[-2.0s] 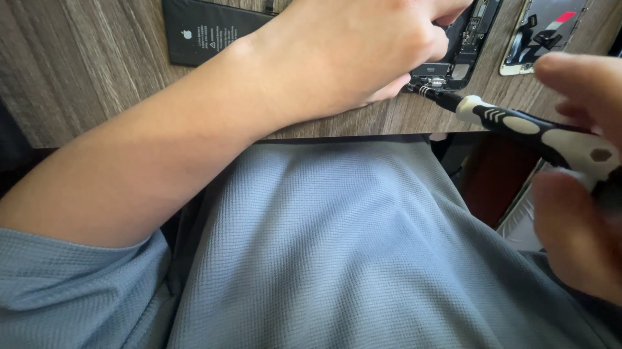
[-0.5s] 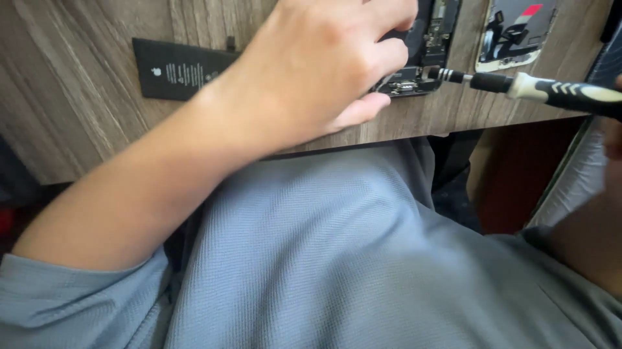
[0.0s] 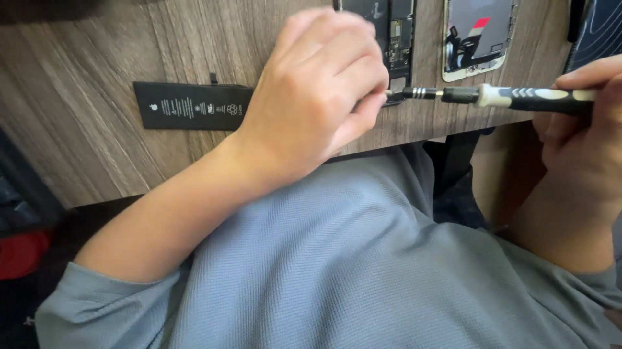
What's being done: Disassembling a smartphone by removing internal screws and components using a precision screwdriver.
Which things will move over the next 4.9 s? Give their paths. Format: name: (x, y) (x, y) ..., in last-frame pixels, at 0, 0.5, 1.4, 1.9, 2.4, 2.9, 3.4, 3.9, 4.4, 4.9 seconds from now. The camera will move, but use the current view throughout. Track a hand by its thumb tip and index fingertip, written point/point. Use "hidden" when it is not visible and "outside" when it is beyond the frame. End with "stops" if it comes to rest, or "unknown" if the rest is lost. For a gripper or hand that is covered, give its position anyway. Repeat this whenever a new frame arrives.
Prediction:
black and white precision screwdriver: (525, 98) (512, 104) (516, 85) (515, 90) (506, 92) (505, 92) (505, 93) (497, 94) (460, 110) (446, 123)
silver screwdriver bit: (394, 93) (386, 83) (392, 109) (399, 97) (394, 98) (393, 98) (395, 97) (390, 98) (363, 104) hidden
left hand: (385, 81)/(371, 86) (392, 73)/(377, 87) (397, 121)/(391, 88) (359, 75)/(346, 88) (344, 76)/(346, 101) (349, 90)/(358, 81) (355, 70)/(356, 84) (352, 72)/(346, 96) (341, 75)/(352, 85) (342, 68)/(353, 82)
right hand: (619, 82)/(565, 83) outside/(558, 98) (576, 88)/(533, 76) (555, 96)/(527, 78) (549, 99)/(520, 80) (550, 100)/(521, 80) (547, 102)/(518, 79) (544, 101)/(517, 85) (496, 110)/(473, 104) (462, 131)/(452, 108)

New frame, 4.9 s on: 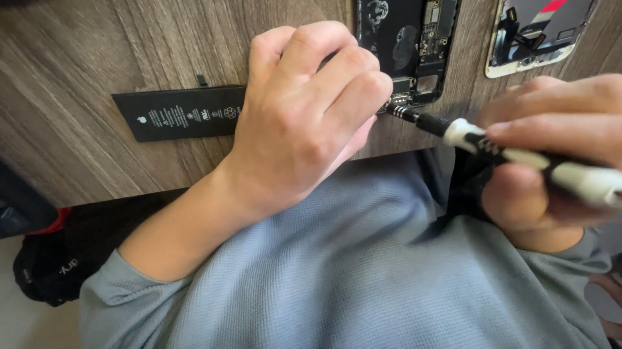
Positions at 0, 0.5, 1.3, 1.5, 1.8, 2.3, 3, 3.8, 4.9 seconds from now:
black and white precision screwdriver: (491, 147) (468, 168) (574, 119) (567, 127) (556, 135) (565, 124) (554, 117) (443, 245) outside
silver screwdriver bit: hidden hidden (414, 156) (413, 167) (407, 167) (411, 156) (410, 154) (349, 175) outside
left hand: (361, 66)/(374, 90) (358, 61)/(364, 92) (411, 148)/(396, 147) (404, 160)/(397, 158) (402, 156)/(382, 157) (370, 153)/(384, 151) (379, 146)/(382, 152) (221, 185)/(221, 210) outside
right hand: (513, 166)/(501, 124) (477, 196)/(477, 153) outside/(589, 101) outside/(586, 109) outside/(579, 118) outside/(582, 105) outside/(573, 89) (364, 197)/(379, 154) outside

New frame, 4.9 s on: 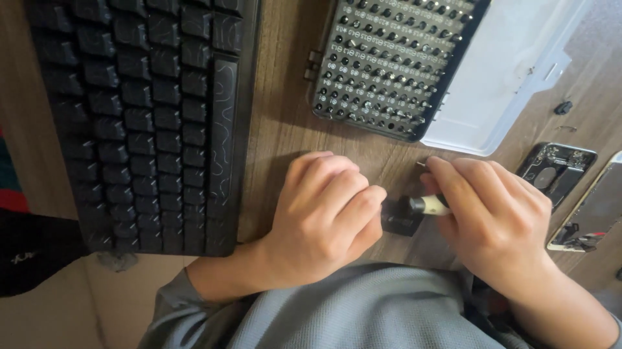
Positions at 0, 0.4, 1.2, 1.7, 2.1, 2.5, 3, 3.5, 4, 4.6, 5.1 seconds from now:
black and white precision screwdriver: (449, 204) (427, 190) (461, 151) (441, 145) (581, 236) outside outside outside outside stops
left hand: (372, 199)/(376, 196) (372, 195)/(367, 186) (323, 199)/(325, 207) (315, 198)/(322, 205) (335, 195)/(346, 209) (383, 150)/(383, 159) (333, 134)/(376, 134) (352, 164)/(373, 177) (365, 175)/(377, 189) (356, 169)/(383, 192) (366, 169)/(381, 190)
right hand: (439, 175)/(433, 164) (439, 138)/(423, 149) (462, 113)/(453, 171) (398, 113)/(417, 162) (518, 193)/(526, 177) outside outside outside outside outside outside

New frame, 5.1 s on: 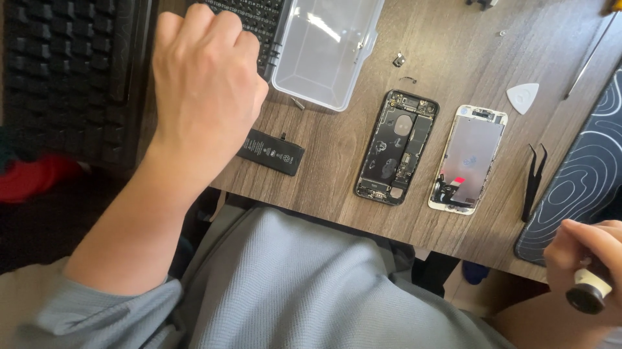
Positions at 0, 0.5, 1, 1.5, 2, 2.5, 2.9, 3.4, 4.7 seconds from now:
black and white precision screwdriver: (594, 269) (591, 268) (592, 269) (593, 268) (595, 235) (536, 234) (476, 222) (463, 213) (510, 223)
silver screwdriver bit: hidden hidden hidden hidden (277, 111) (379, 162) (392, 167) (373, 179) (446, 184)
left hand: (224, 63)/(231, 75) (207, 65)/(225, 91) (214, 71)/(228, 88) (216, 69)/(227, 84) (267, 84)/(260, 119) (371, 149)/(376, 152) (374, 157)/(387, 157) (371, 181)/(386, 167) (305, 105)/(305, 103)
right hand: (574, 223)/(568, 229) (577, 224)/(567, 229) (573, 226)/(568, 231) (573, 227)/(568, 231) (579, 264)/(576, 237) outside/(552, 233) (540, 240)/(478, 218) (512, 218)/(461, 210) (531, 241)/(506, 248)

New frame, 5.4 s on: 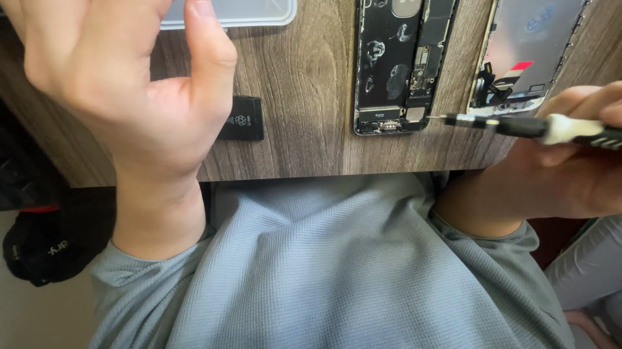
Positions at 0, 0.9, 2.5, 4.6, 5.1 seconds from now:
black and white precision screwdriver: (573, 131) (476, 173) (461, 201) (475, 192) (485, 191)
silver screwdriver bit: (436, 117) (374, 128) hidden hidden hidden
open black smartphone chassis: (400, 48) (400, 48) (404, 73) (413, 71) (416, 67)
left hand: outside/(178, 23) (352, 128)/(346, 119) (354, 97)/(348, 92) (345, 95)/(340, 126) (348, 95)/(341, 123)
right hand: outside/(601, 131) (567, 238)/(501, 176) (473, 259)/(488, 243) (499, 232)/(503, 177) (514, 213)/(544, 156)

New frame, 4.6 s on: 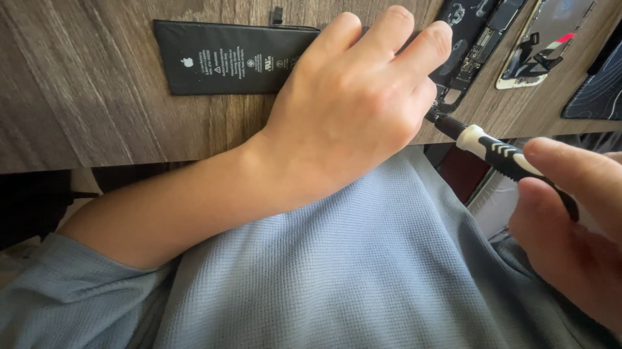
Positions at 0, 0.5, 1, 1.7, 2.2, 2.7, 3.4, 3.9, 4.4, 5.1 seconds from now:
black and white precision screwdriver: (505, 160) (513, 159) (562, 106) (555, 96) (561, 109) (554, 127) (548, 131) (561, 108) (549, 119) outside
silver screwdriver bit: hidden hidden (468, 64) (458, 44) (455, 77) (450, 105) (442, 107) (450, 82) (440, 91) outside
open black smartphone chassis: (468, 37) (470, 33) (465, 2) stops
left hand: (417, 54)/(395, 91) (422, 53)/(397, 88) (490, 34)/(455, 60) unknown
right hand: (528, 194)/(538, 144) (546, 176)/(570, 125) (566, 135)/(568, 144) (606, 105)/(563, 134) (621, 111)/(562, 140) (593, 118)/(566, 124) (601, 123)/(560, 136) outside/(573, 139) outside/(559, 148) outside

